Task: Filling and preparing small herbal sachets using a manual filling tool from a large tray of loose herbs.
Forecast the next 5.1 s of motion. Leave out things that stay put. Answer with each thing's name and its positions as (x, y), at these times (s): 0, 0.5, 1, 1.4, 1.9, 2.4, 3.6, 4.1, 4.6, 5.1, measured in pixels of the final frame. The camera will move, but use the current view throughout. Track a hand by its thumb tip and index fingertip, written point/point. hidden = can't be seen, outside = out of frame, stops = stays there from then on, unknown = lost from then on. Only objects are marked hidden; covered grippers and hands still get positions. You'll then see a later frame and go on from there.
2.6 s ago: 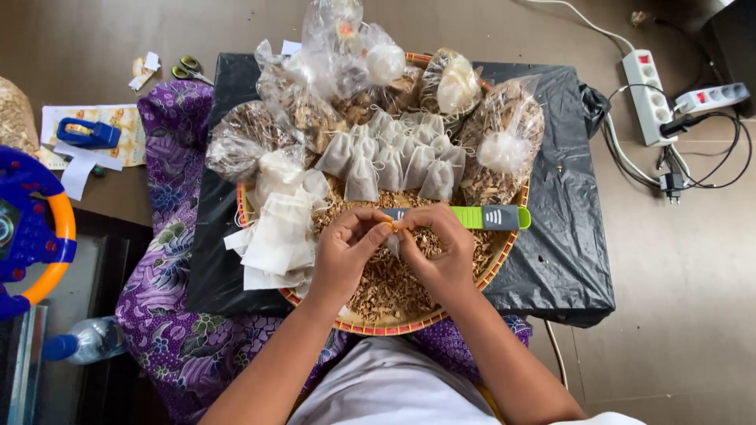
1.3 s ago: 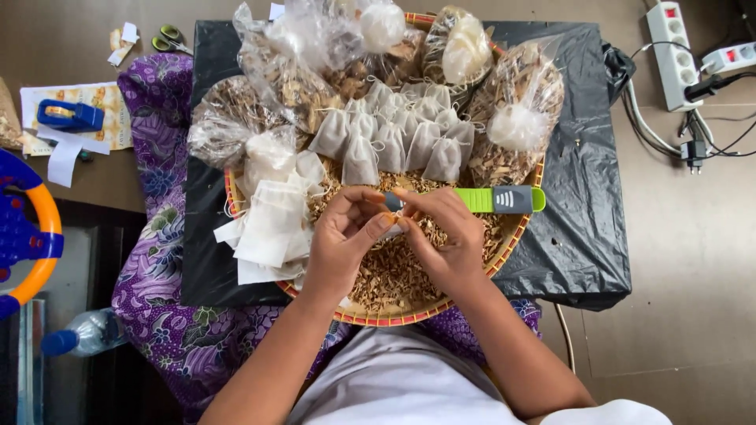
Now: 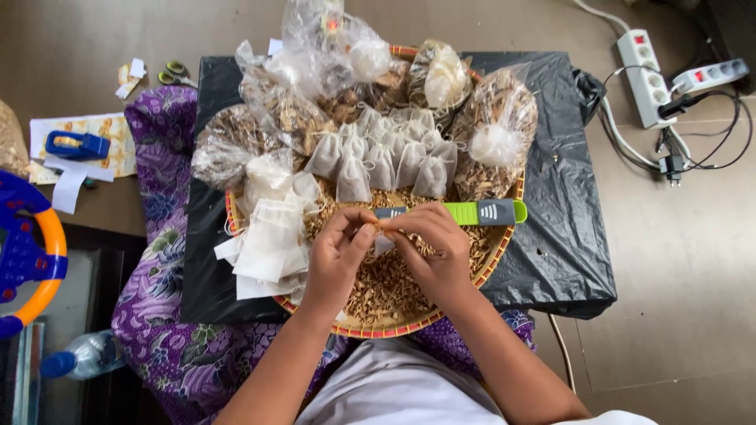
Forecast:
white drawstring sachet: (384, 241) (390, 241) (393, 238) (392, 235) (402, 236) (406, 218) (403, 225) (402, 234) (399, 224) (389, 233)
left hand: (373, 225)/(378, 224) (375, 226)/(380, 224) (382, 220)/(384, 217) (381, 221)/(383, 218) (388, 219)/(391, 213) (385, 193)/(389, 185) (392, 205)/(394, 204) (398, 211)/(398, 208) (393, 210)/(389, 204) (387, 209)/(388, 204)
right hand: (389, 228)/(382, 222) (398, 221)/(392, 223) (395, 221)/(402, 208) (392, 218)/(402, 212) (403, 214)/(399, 214) (399, 192)/(406, 190) (405, 201)/(400, 202) (402, 208)/(410, 187) (399, 208)/(409, 194) (405, 208)/(408, 196)

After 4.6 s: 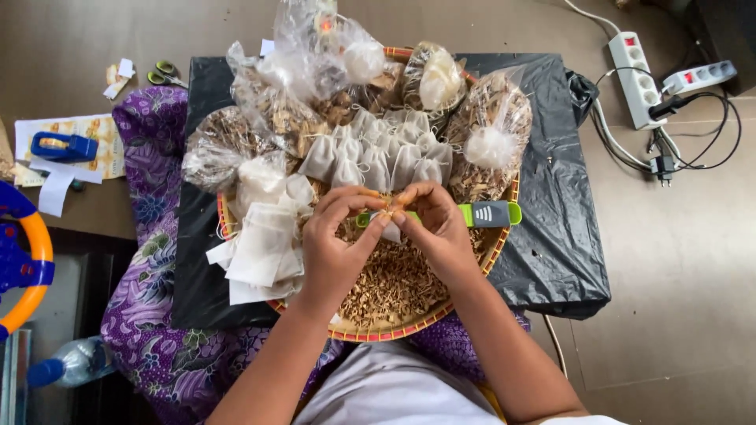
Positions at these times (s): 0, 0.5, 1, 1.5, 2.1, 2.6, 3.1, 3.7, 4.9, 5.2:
white drawstring sachet: (391, 230) (382, 238) (388, 242) (376, 211) (386, 205) (405, 183) (385, 183) hidden (394, 174) (394, 174)
bunch of flat empty white sachets: (262, 243) (262, 243) (262, 243) (262, 243) (262, 243) (262, 243) (262, 243) (262, 243) (303, 230) (303, 239)
left hand: (385, 216)/(382, 210) (379, 215)/(381, 210) (381, 218)/(383, 219) (365, 201)/(364, 200) (361, 199)/(366, 198) (398, 226)/(393, 202) (395, 219)/(391, 210) (238, 159)/(249, 148) (314, 199)/(301, 185) (309, 206)/(297, 191)
right hand: (391, 213)/(401, 199) (397, 213)/(401, 201) (388, 220)/(385, 207) (405, 208)/(391, 199) (369, 223)/(379, 179) (412, 184)/(393, 166) (397, 194)/(384, 158) (318, 190)/(304, 170) (321, 185)/(318, 177) (333, 173)/(325, 164)

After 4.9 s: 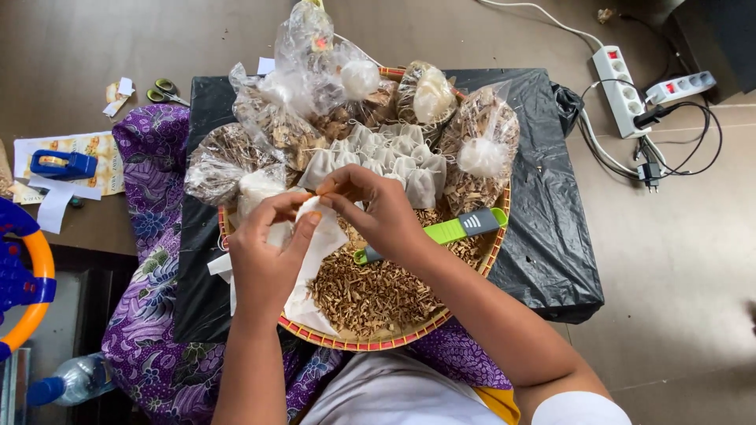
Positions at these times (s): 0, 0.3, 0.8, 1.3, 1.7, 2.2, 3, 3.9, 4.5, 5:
white drawstring sachet: (312, 215) (320, 204) (344, 189) (353, 201) (367, 214) (365, 220) (351, 215) (357, 217) stops
green and grey measuring spoon: (435, 235) (435, 235) (435, 235) (435, 235) (435, 235) (435, 235) (435, 235) (483, 213) (462, 224) (453, 232)
bunch of flat empty white sachets: (310, 244) (309, 253) (312, 258) (282, 241) stops
left hand: (318, 213)/(305, 200) (313, 220)/(301, 206) (304, 233)/(300, 206) (363, 216)/(339, 177) (376, 209)/(366, 207) (377, 213)/(371, 212) (338, 208)/(344, 215) (345, 212)/(348, 218) stops
right hand: (324, 199)/(321, 192) (336, 188)/(327, 179) (364, 167)/(358, 160) (363, 178)/(361, 171) (379, 205)/(385, 196) (385, 212)/(392, 210) (407, 233)/(403, 204) (439, 229)/(437, 216) (433, 252)/(423, 240) (424, 258)/(420, 245)

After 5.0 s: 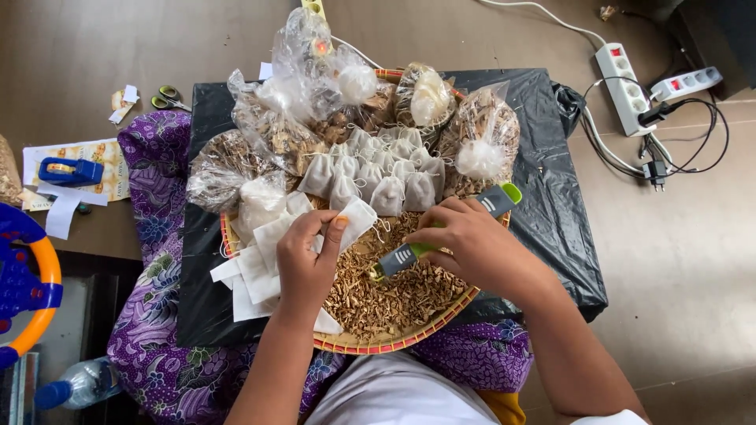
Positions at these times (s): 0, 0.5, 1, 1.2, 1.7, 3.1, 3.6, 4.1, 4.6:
white drawstring sachet: (353, 221) (356, 222) (357, 222) (356, 223) (357, 223) (368, 235) (356, 234) (352, 233) (340, 226)
green and grey measuring spoon: (445, 233) (457, 215) (464, 208) (466, 207) (470, 203) (466, 197) (459, 191) (464, 195) (471, 187)
left hand: (342, 216)/(343, 221) (345, 215)/(346, 220) (344, 215)/(348, 220) (343, 217)/(347, 221) (346, 222)/(343, 218) (369, 237)/(356, 223) (364, 240)/(357, 214) (361, 237)/(357, 217) (350, 227)/(344, 213)
right hand: (419, 259)/(415, 246) (425, 234)/(420, 219) (431, 231)/(425, 208) (433, 229)/(427, 206) (440, 230)/(425, 200) (431, 223)/(418, 197) (417, 207)/(396, 198) (415, 199)/(394, 196) (431, 200)/(418, 182)

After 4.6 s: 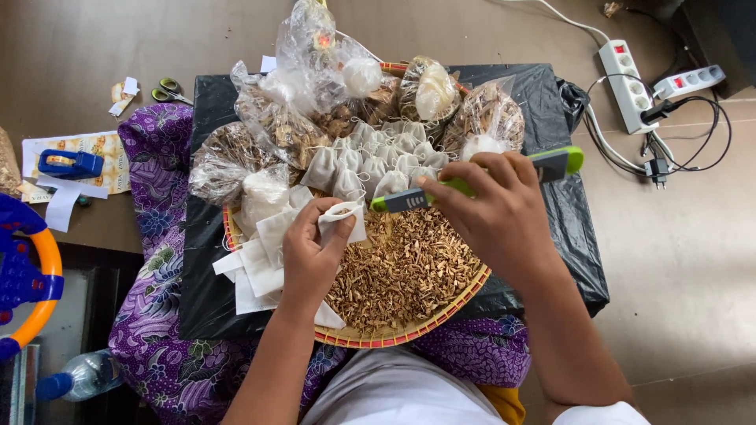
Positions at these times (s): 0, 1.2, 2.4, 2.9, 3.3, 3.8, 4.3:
white drawstring sachet: (344, 222) (347, 222) (369, 233) (377, 233) (384, 242) (359, 221) (357, 222)
green and grey measuring spoon: (476, 182) (451, 227) (451, 236) (451, 236) (451, 236) (452, 231) (445, 228)
left hand: (353, 222)/(347, 209) (350, 220)/(353, 213) (380, 243)/(369, 221) (373, 238)/(365, 230) (385, 248)/(377, 243) (357, 227)/(348, 226) (355, 228)/(345, 225)
right hand: (435, 196)/(422, 177) (422, 255)/(416, 243) (385, 238)/(380, 224) (392, 230)/(398, 225) (393, 238)/(393, 235) (445, 244)/(431, 233) (434, 243)/(418, 236)

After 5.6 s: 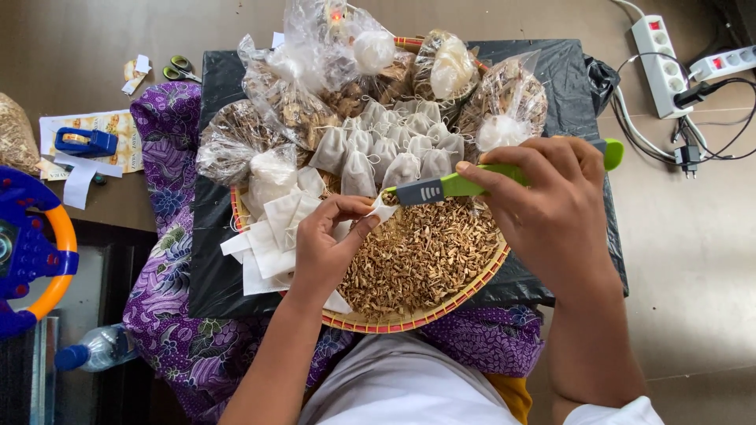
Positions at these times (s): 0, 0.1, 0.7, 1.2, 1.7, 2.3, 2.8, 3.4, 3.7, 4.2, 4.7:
green and grey measuring spoon: (499, 175) (502, 173) (512, 174) (514, 176) (511, 183) (454, 219) (468, 218) (499, 189) (501, 185) (503, 189) (492, 185)
left hand: (376, 224)/(370, 215) (377, 224)/(369, 214) (376, 223)/(366, 213) (373, 223)/(364, 213) (367, 219)/(354, 207) (374, 222)/(365, 205) (372, 224)/(363, 206) (378, 226)/(369, 206) stops
right hand: (472, 189)/(462, 166) (474, 180)/(462, 167) (478, 169)/(462, 169) (466, 173)/(464, 175) (485, 194)/(472, 179) (446, 242)/(419, 223) (464, 246)/(437, 220) (485, 213)/(468, 176) (477, 198)/(465, 176) (472, 182)/(455, 182) (472, 188)/(463, 168)

